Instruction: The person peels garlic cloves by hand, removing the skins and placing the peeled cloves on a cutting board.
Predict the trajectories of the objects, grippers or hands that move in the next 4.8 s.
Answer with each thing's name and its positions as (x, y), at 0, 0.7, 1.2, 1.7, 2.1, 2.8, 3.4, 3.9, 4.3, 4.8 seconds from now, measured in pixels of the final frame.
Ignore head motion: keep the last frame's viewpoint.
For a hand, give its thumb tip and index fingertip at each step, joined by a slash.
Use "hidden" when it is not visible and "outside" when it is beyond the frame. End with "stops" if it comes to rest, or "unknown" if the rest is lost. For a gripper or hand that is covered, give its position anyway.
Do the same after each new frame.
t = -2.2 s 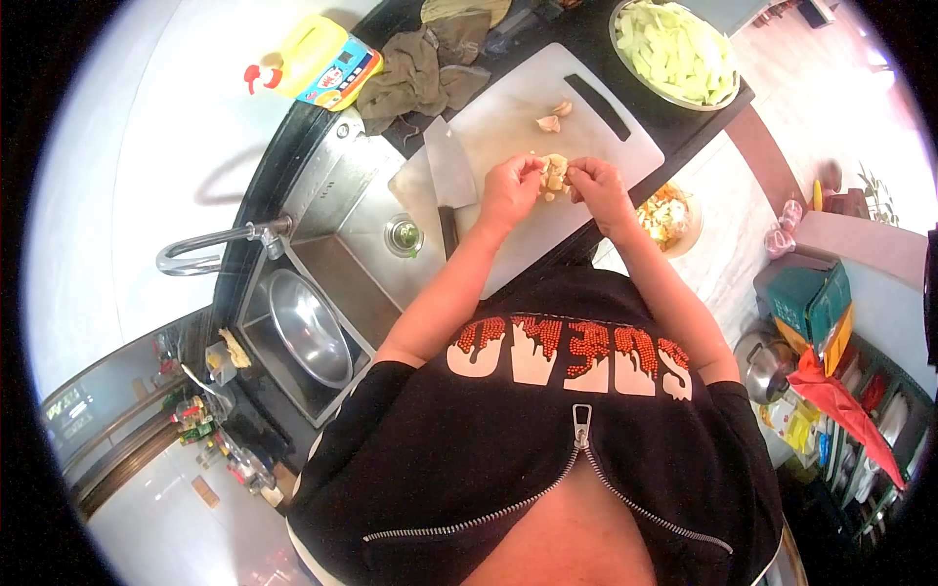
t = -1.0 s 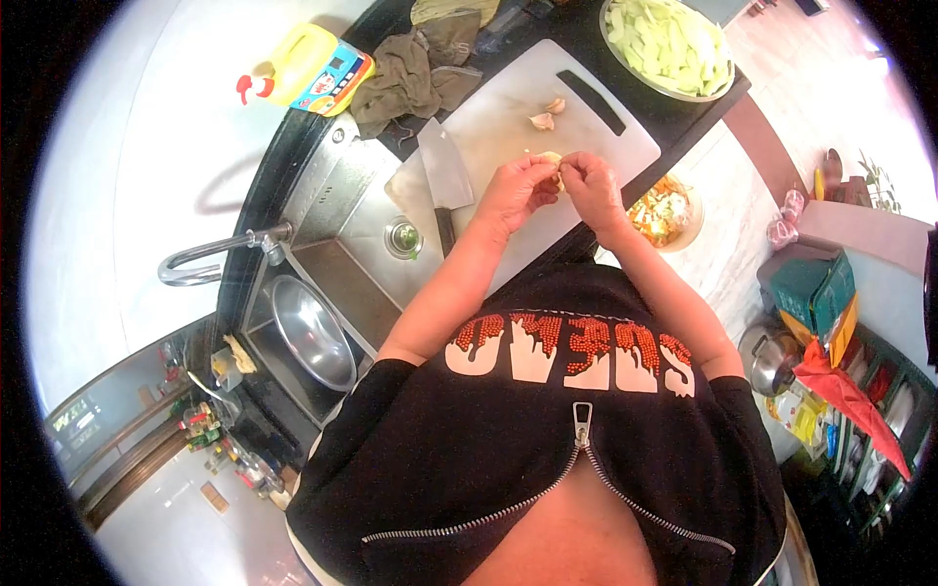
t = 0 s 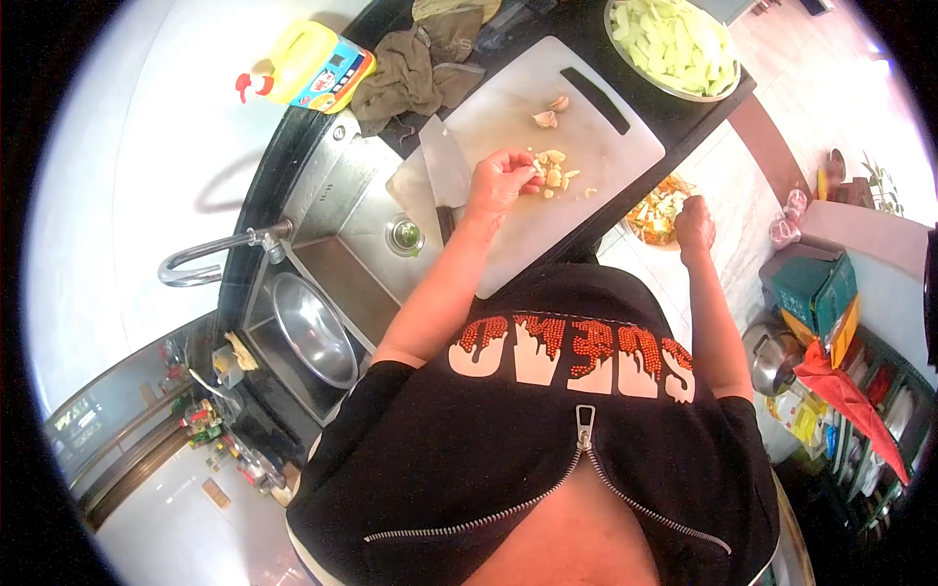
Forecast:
garlic clove: (545, 119) (545, 119) (545, 118) (556, 133) (545, 156) (553, 167) stops
left hand: (533, 165)/(534, 162) (528, 172)/(530, 166) (535, 123)/(534, 116) (555, 134)/(547, 133) (549, 154)/(547, 156) (544, 162)/(551, 158) (547, 169)/(549, 161) (549, 171)/(553, 163) stops
right hand: (687, 207)/(683, 207) (669, 188)/(665, 182) (623, 164)/(622, 156) (574, 145)/(575, 137) (561, 157)/(559, 156) (561, 168)/(557, 171) (559, 174)/(559, 168) (559, 179)/(557, 179) stops

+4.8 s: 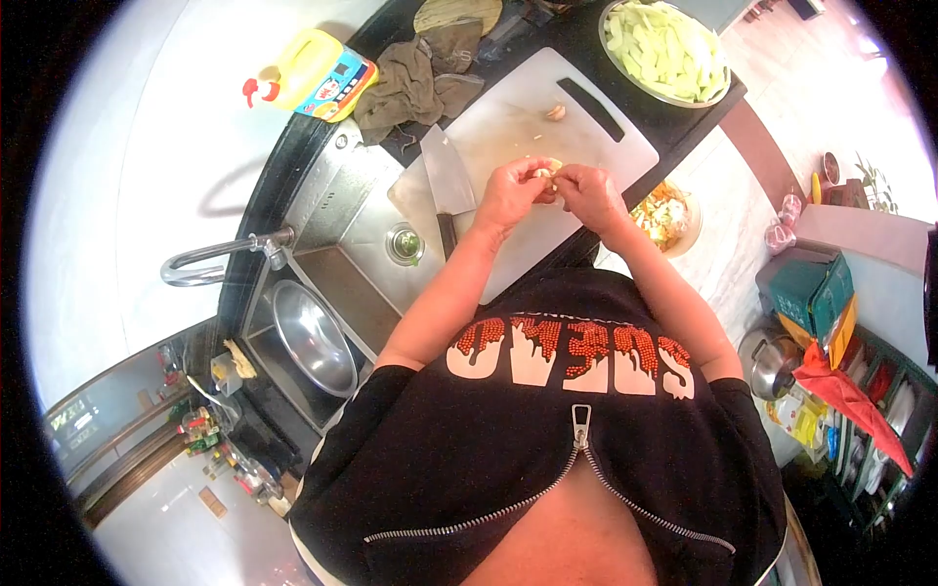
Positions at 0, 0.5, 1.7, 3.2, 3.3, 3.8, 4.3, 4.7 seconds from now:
piece of papery garlic skin: hidden hidden hidden hidden hidden (561, 183) (601, 169) hidden
left hand: (548, 177)/(554, 163) (552, 181)/(558, 170) (551, 177)/(547, 170) (543, 171)/(549, 167) (543, 171)/(550, 165) (527, 171)/(532, 170) stops
right hand: (559, 183)/(558, 189) (559, 178)/(561, 185) (556, 185)/(555, 191) (556, 181)/(550, 185) (556, 182)/(550, 185) (565, 181)/(561, 184) (608, 181)/(605, 176) (679, 223)/(680, 219)

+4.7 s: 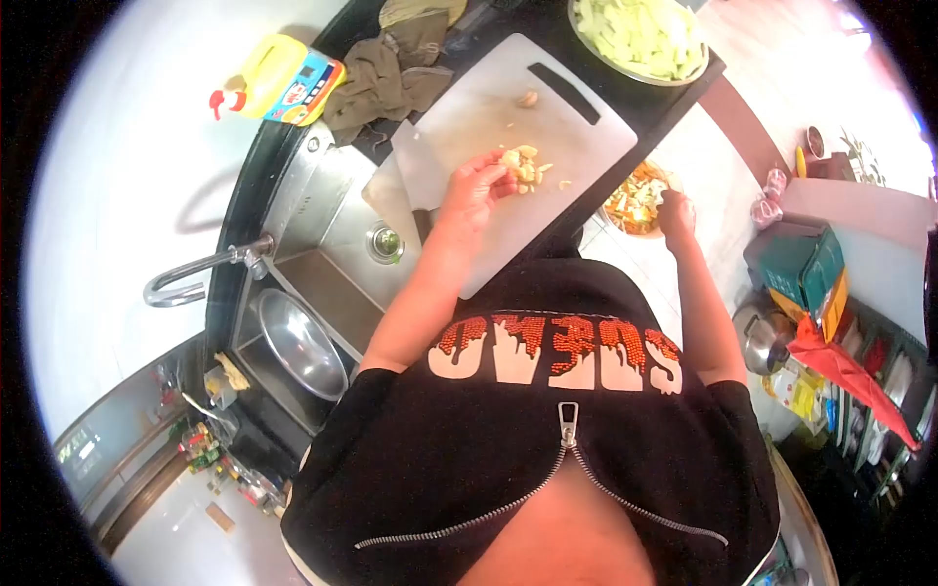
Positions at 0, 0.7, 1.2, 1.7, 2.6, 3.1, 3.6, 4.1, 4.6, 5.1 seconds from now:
plump garlic clove: (528, 100) (528, 100) (528, 100) (528, 100) (531, 95) (540, 128) (527, 157) (527, 166) stops
left hand: (502, 164)/(507, 154) (518, 166)/(519, 154) (514, 168)/(513, 154) (498, 166)/(491, 155) (535, 100)/(524, 96) (538, 139)/(533, 128) (523, 158)/(522, 147) (523, 164)/(524, 153) stops
right hand: (662, 203)/(663, 199) (540, 171)/(541, 174) (536, 168)/(535, 173) (620, 167)/(622, 168) (659, 192)/(665, 196) (582, 151)/(585, 143) (541, 165)/(542, 165) (543, 168)/(540, 168) (541, 174)/(539, 178) (545, 169)/(546, 171)

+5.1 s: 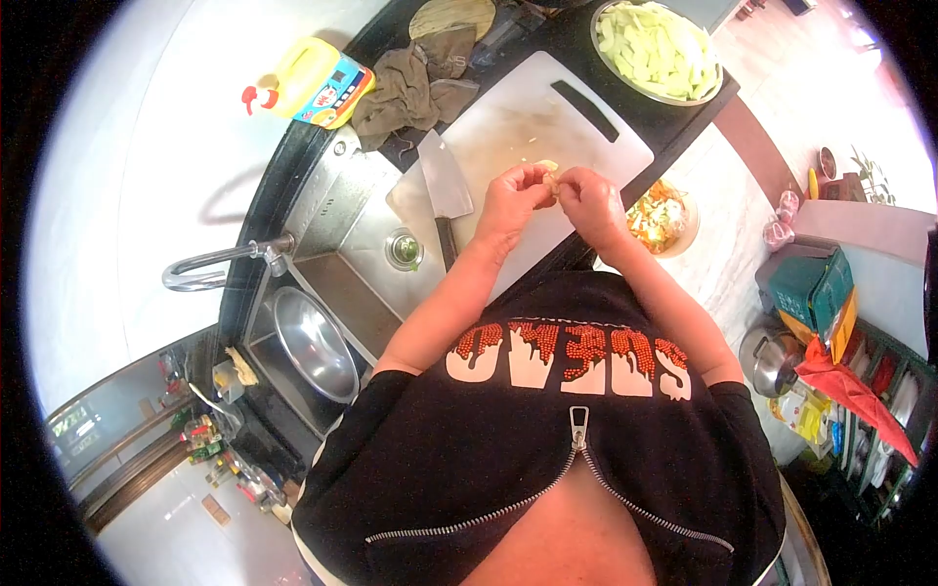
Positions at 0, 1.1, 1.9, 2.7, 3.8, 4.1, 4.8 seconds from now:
left hand: (550, 180)/(552, 169) (547, 176)/(551, 172) (534, 175)/(543, 170) (550, 184)/(555, 179) (530, 174)/(541, 175) (532, 176)/(543, 179) (540, 189)/(551, 188)

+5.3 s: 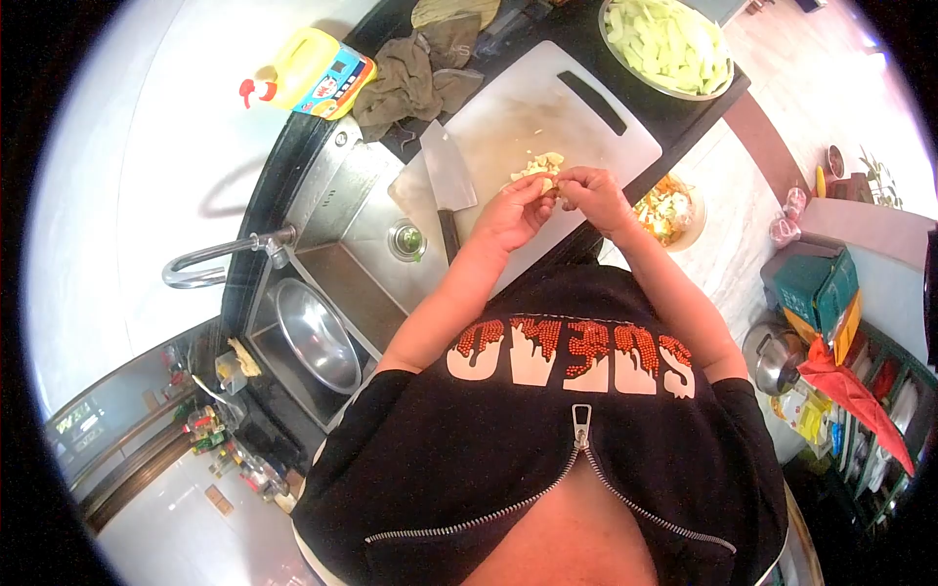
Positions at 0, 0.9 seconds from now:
plump garlic clove: (547, 185) (519, 163)
left hand: (537, 179)/(548, 176) (509, 169)/(512, 159)
right hand: (562, 182)/(554, 185) (687, 216)/(689, 208)

